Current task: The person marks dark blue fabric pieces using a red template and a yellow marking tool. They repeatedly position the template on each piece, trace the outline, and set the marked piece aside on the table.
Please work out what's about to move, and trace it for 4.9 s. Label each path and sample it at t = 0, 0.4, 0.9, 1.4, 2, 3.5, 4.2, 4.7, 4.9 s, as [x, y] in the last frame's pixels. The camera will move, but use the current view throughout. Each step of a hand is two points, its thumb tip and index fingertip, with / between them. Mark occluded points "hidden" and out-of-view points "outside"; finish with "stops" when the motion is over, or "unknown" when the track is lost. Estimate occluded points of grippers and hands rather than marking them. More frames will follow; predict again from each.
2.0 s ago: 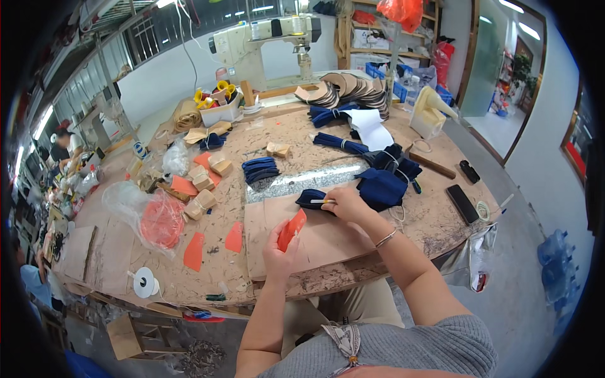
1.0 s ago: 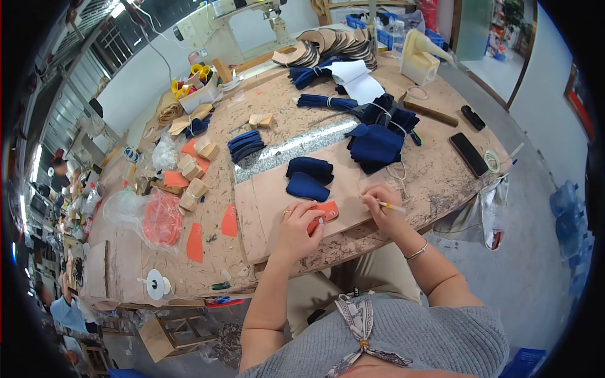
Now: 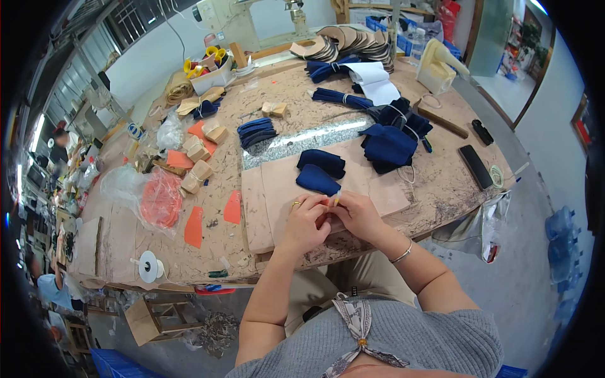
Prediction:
red template: [323, 212] [330, 209] [285, 198] [289, 197] [285, 197] [329, 211] [325, 208] [299, 201] [293, 197]
yellow and white marking pen: [336, 200] [356, 187] [318, 206] [387, 118] [325, 174] [351, 197] [342, 206] [335, 194] [335, 196]
dark blue fabric piece: hidden hidden [313, 216] [382, 140] hidden hidden hidden hidden hidden
dark blue fabric piece: [318, 180] [318, 180] [318, 180] [318, 180] [316, 180] hidden hidden [319, 212] [322, 204]
left hand: [327, 219]/[328, 212] [323, 219]/[326, 206] [288, 207]/[281, 188] [292, 207]/[282, 187] [291, 206]/[280, 187] [327, 221]/[329, 211] [327, 220]/[328, 212] [304, 212]/[299, 192] [295, 206]/[286, 185]
right hand: [333, 209]/[333, 207] [348, 200]/[345, 196] [328, 210]/[327, 203] [384, 130]/[387, 122] [333, 186]/[339, 176] [344, 206]/[347, 202] [336, 212]/[336, 210] [336, 205]/[335, 194] [337, 206]/[336, 198]

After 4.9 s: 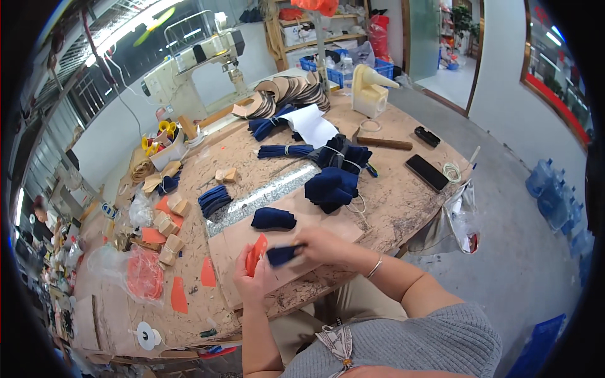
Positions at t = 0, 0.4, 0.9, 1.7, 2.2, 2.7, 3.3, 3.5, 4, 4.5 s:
red template: [256, 254] [260, 250] [252, 251] [264, 258] [295, 249] [293, 249] [291, 248] [292, 250] [248, 242] [260, 239]
yellow and white marking pen: [294, 244] [316, 190] [273, 211] [292, 222] [341, 226] [309, 236] [303, 245] [300, 240] [297, 222] [279, 210]
dark blue fabric piece: [284, 254] [317, 193] hidden hidden hidden hidden hidden hidden hidden hidden
dark blue fabric piece: [273, 218] [273, 218] [266, 220] [286, 255] [286, 255] [286, 255] [285, 243] [285, 240] [285, 231] hidden
left hand: [260, 261]/[248, 244] [265, 258]/[251, 243] [257, 257]/[244, 244] [267, 267]/[258, 254] [291, 259]/[293, 249] [292, 259]/[294, 250] [292, 259]/[295, 250] [292, 260]/[296, 250] [253, 249]/[242, 233] [263, 247]/[248, 231]
right hand: [298, 253]/[296, 245] [312, 199]/[312, 188] [281, 214]/[281, 208] [300, 231]/[301, 224] [325, 228]/[326, 230] [304, 245]/[306, 241] [296, 251]/[297, 247] [297, 245]/[296, 242] [305, 227]/[305, 222] [283, 219]/[284, 210]

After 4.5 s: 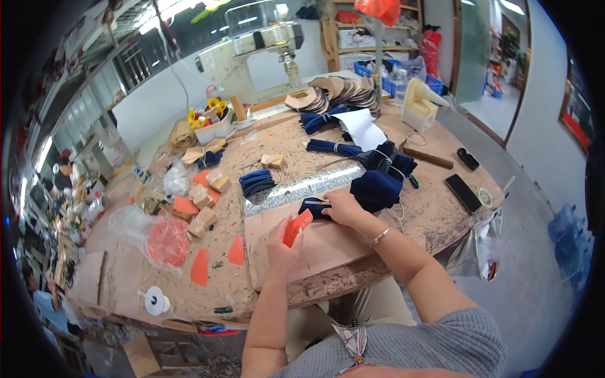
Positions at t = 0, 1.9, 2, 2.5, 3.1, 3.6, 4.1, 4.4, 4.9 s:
red template: [297, 227] [330, 243] [329, 243] [334, 243] [301, 218] [284, 221] [326, 239] stops
yellow and white marking pen: [320, 203] [346, 237] [341, 236] [362, 218] [386, 162] [318, 224] [359, 240] [377, 231] [343, 226]
dark blue fabric piece: [316, 209] hidden hidden [340, 248] [377, 173] hidden hidden hidden hidden
dark blue fabric piece: hidden [317, 213] [317, 213] [317, 213] [317, 213] [311, 222] [333, 242] stops
left hand: [298, 235]/[287, 217] [327, 254]/[332, 246] [327, 253]/[332, 246] [326, 249]/[329, 238] [295, 231]/[294, 216] [285, 227]/[281, 213] [323, 248]/[324, 236] [323, 250]/[325, 240] [325, 251]/[326, 242]
right hand: [321, 213]/[323, 204] [339, 242]/[340, 238] [335, 242]/[336, 239] [349, 228]/[348, 223] [377, 181]/[381, 172] [329, 224]/[328, 223] [367, 241]/[364, 236] [369, 230]/[367, 226] [337, 233]/[337, 228]

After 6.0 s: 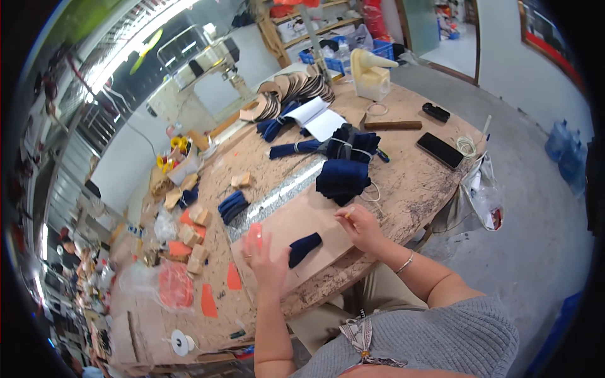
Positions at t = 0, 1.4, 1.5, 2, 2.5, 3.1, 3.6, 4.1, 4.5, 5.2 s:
yellow and white marking pen: [348, 215] [397, 198] stops
dark blue fabric piece: [303, 249] [303, 249] [303, 249] [303, 249] [325, 208] hidden hidden hidden hidden hidden
thick stack of dark blue fabric pieces: [342, 180] [330, 196] [326, 203] [326, 217] [289, 209] [274, 209] [267, 215] [282, 220] [265, 219] [304, 234]
white rubber band: [370, 193] [370, 193] [370, 193] [370, 193] [368, 192] [367, 190] [374, 189] [319, 211] [263, 233] [301, 233]
left hand: [289, 253]/[274, 234] [331, 209]/[309, 178] [325, 216]/[311, 187] [329, 231]/[316, 209] [294, 214]/[289, 195] [281, 214]/[267, 201] [272, 217]/[268, 202] [281, 227]/[282, 205] [263, 223]/[260, 215] [308, 234]/[304, 219]
right hand: [337, 220]/[337, 216] [337, 203]/[336, 182] [334, 211]/[328, 191] [344, 198]/[337, 193] [357, 194]/[348, 191] [369, 204]/[374, 198] [375, 183]/[376, 181] [298, 197]/[296, 194] [311, 253]/[295, 238] [326, 235]/[315, 202]

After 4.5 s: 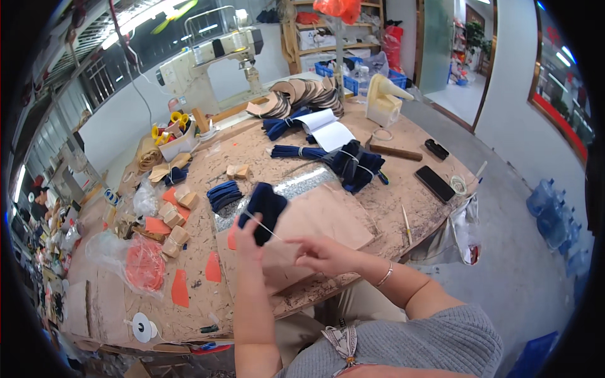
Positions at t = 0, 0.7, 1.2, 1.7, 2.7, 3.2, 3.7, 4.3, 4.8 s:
yellow and white marking pen: [406, 225] [406, 225] [408, 219] [409, 214] [379, 229] [307, 249] [311, 252] hidden hidden
thick stack of dark blue fabric pieces: [263, 213] [308, 233] [275, 210] [295, 167] stops
white rubber band: [262, 225] [307, 232] [274, 205] [293, 167] stops
stack of dark blue fabric pieces: [224, 196] [224, 196] [224, 196] [217, 199] [228, 179] [293, 249] [282, 249] [301, 243] [305, 223]
left hand: [256, 217]/[253, 208] [304, 236]/[300, 221] [274, 214]/[272, 203] [240, 200]/[234, 173] [228, 186]/[226, 177] [295, 247]/[294, 232] [296, 248]/[297, 233] [300, 240]/[302, 224] [246, 228]/[228, 219]
right hand: [303, 256]/[289, 238] [328, 238]/[316, 206] [384, 222]/[390, 207] [412, 221]/[411, 216] [374, 227]/[371, 220] [295, 269]/[295, 231] [300, 263]/[293, 233] [305, 244]/[297, 220] [310, 214]/[316, 202]

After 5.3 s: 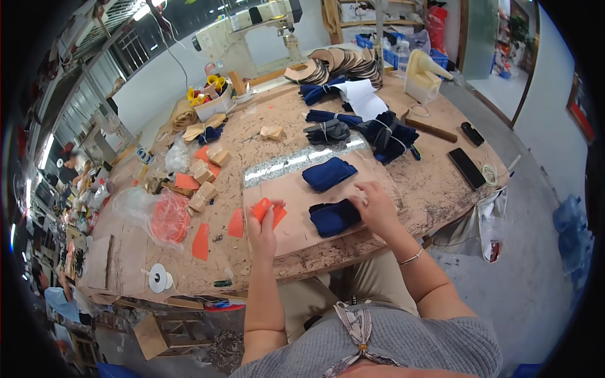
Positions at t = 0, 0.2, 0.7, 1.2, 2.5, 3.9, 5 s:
red template: [268, 213] [331, 235] [336, 209] [340, 214] [341, 220] stops
yellow and white marking pen: [362, 198] [367, 196] [378, 193] hidden [368, 210] [355, 198] [352, 198]
left hand: [275, 210]/[270, 203] [324, 235]/[320, 220] [339, 222]/[336, 207] [342, 227]/[341, 215] [341, 233]/[342, 221] stops
right hand: [348, 201]/[356, 190] [340, 234]/[343, 231] [361, 200]/[362, 194] [373, 203]/[373, 200] [364, 217]/[361, 204] [349, 201]/[351, 200] [344, 205]/[346, 205]

